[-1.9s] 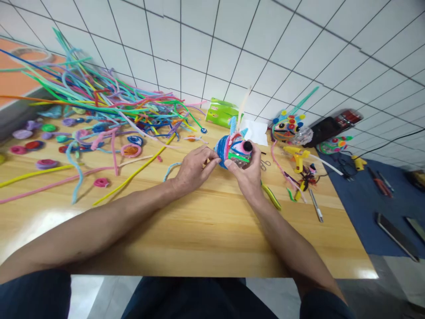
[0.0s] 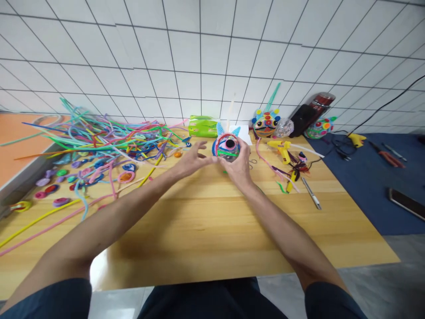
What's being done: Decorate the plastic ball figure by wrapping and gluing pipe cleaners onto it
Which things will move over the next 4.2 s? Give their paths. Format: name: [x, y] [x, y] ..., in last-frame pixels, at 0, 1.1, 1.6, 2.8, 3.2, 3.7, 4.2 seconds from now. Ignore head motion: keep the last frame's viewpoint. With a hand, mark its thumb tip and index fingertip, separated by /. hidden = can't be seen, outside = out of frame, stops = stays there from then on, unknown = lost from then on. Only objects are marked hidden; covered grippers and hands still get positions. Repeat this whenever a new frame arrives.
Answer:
plastic ball figure with blue ears and pink eyes: [228, 148] [211, 152] stops
left hand: [212, 156]/[207, 142] [199, 155]/[204, 151] [199, 155]/[205, 150] [204, 159]/[207, 153] [207, 165]/[208, 149] [208, 166]/[205, 149] [209, 165]/[204, 148]
right hand: [216, 158]/[234, 137] [221, 154]/[224, 146] [223, 154]/[225, 147] [220, 155]/[221, 149] stops

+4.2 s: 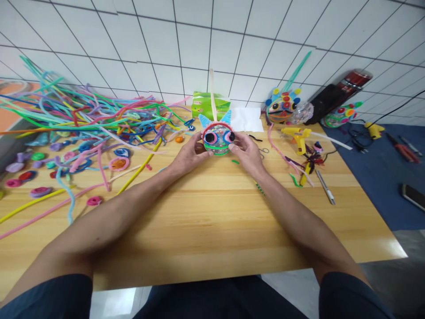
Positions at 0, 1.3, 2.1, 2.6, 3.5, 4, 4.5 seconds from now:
plastic ball figure with blue ears and pink eyes: [218, 139] [209, 129] stops
short green pipe cleaner piece: [236, 162] hidden [221, 180] [216, 183] [212, 178] [212, 174] [219, 178]
longer green pipe cleaner piece: [294, 180] [294, 180] [294, 180] [294, 180] [294, 180] [294, 180] [277, 183]
left hand: [216, 153]/[209, 133] [228, 182]/[218, 187] [218, 183]/[220, 182] [213, 184]/[214, 188] [211, 180]/[205, 187] [211, 178]/[205, 186] [207, 173]/[207, 169]
right hand: [227, 144]/[229, 133] [226, 174]/[223, 180] [221, 182]/[224, 178] [217, 185]/[219, 181] [245, 169]/[244, 173] [298, 187]/[299, 187] [289, 186]/[285, 190]

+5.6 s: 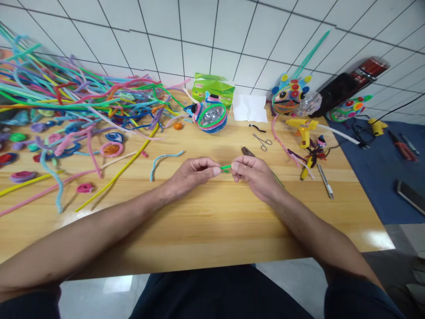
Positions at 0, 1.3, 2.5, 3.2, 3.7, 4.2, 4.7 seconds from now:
left hand: [226, 173]/[218, 175] [222, 170]/[219, 172] [222, 166]/[219, 166] [224, 169]/[219, 168] [225, 170]/[218, 167] [228, 176]/[218, 177] [227, 178]/[218, 179]
right hand: [226, 165]/[232, 171] [222, 171]/[228, 177] [219, 174]/[223, 177] [217, 174]/[222, 180] [220, 171]/[224, 170] [223, 171]/[224, 174] [223, 173]/[224, 176]

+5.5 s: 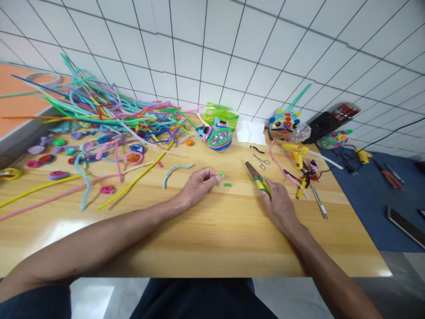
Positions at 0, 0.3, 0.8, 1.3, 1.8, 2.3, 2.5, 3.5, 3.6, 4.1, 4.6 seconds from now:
longer green pipe cleaner piece: [222, 175] [222, 165] [240, 149] [252, 169] [247, 160] [243, 159] [241, 159] [237, 161] [237, 161] [239, 161] hidden
pliers with green and yellow handles: [260, 181] [258, 173] [250, 164] [251, 170] [254, 170] [250, 173] stops
left hand: [224, 178]/[217, 181] [225, 169]/[219, 173] [247, 153]/[233, 156] [258, 170]/[243, 176] [247, 165]/[242, 168] [239, 162]/[235, 164] [238, 160]/[233, 164] [235, 166]/[236, 164] [233, 166]/[236, 163] [233, 163]/[235, 167] [236, 165]/[237, 171]
right hand: [264, 189]/[264, 180] [254, 187]/[247, 181] [243, 185]/[236, 182] [253, 181]/[241, 185] [243, 181]/[241, 181] [244, 190]/[239, 183] [243, 189]/[239, 183] [243, 188]/[241, 186] stops

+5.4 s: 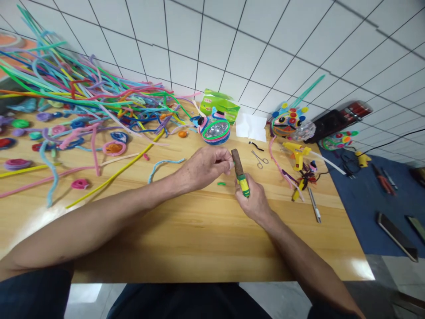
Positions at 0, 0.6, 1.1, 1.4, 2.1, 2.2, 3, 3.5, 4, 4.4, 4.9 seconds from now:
pliers with green and yellow handles: [241, 176] [241, 174] [243, 174] [243, 175] [249, 175] [242, 176] [246, 176] [246, 174] [241, 175] [243, 171] [248, 170]
left hand: [226, 166]/[225, 172] [228, 161]/[227, 166] [232, 164]/[229, 168] [236, 166]/[228, 167] [235, 165]/[232, 170] [235, 166]/[230, 170] [239, 168]/[233, 171] [238, 165]/[233, 168] [229, 162]/[230, 166] [226, 158]/[227, 164] [232, 151]/[227, 154]
right hand: [235, 189]/[237, 185] [236, 187]/[234, 183] [239, 189]/[233, 182] [238, 188]/[236, 186] [234, 185]/[234, 183] [235, 185]/[233, 182] [237, 190]/[230, 180] [238, 187]/[236, 183] [236, 186]/[233, 183] [236, 185]/[235, 182] [245, 184]/[242, 177]

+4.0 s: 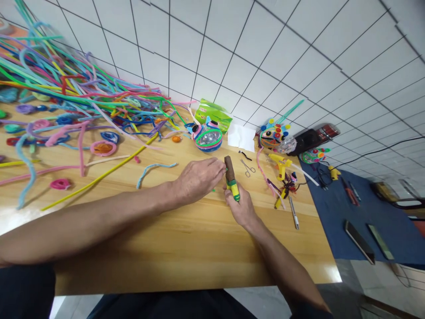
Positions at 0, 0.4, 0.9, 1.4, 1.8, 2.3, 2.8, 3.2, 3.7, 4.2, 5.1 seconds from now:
pliers with green and yellow handles: [232, 182] [233, 178] [239, 178] [237, 179] [235, 179] [236, 179] [236, 181] [236, 184] [253, 178] [251, 183] hidden
left hand: [221, 169]/[221, 173] [218, 165]/[219, 171] [225, 160]/[220, 162] [225, 161]/[219, 163] [224, 160]/[219, 162] [224, 162]/[218, 163] [227, 162]/[219, 163] [219, 160]/[215, 163] [222, 165]/[214, 163] [225, 169]/[216, 167] [236, 167]/[223, 165]
right hand: [226, 192]/[223, 190] [226, 191]/[225, 188] [235, 191]/[232, 184] [233, 191]/[234, 191] [232, 191]/[232, 191] [236, 190]/[234, 183] [231, 195]/[228, 192] [232, 195]/[230, 196] [254, 190]/[256, 194] [249, 187]/[258, 192] [226, 167]/[226, 168]

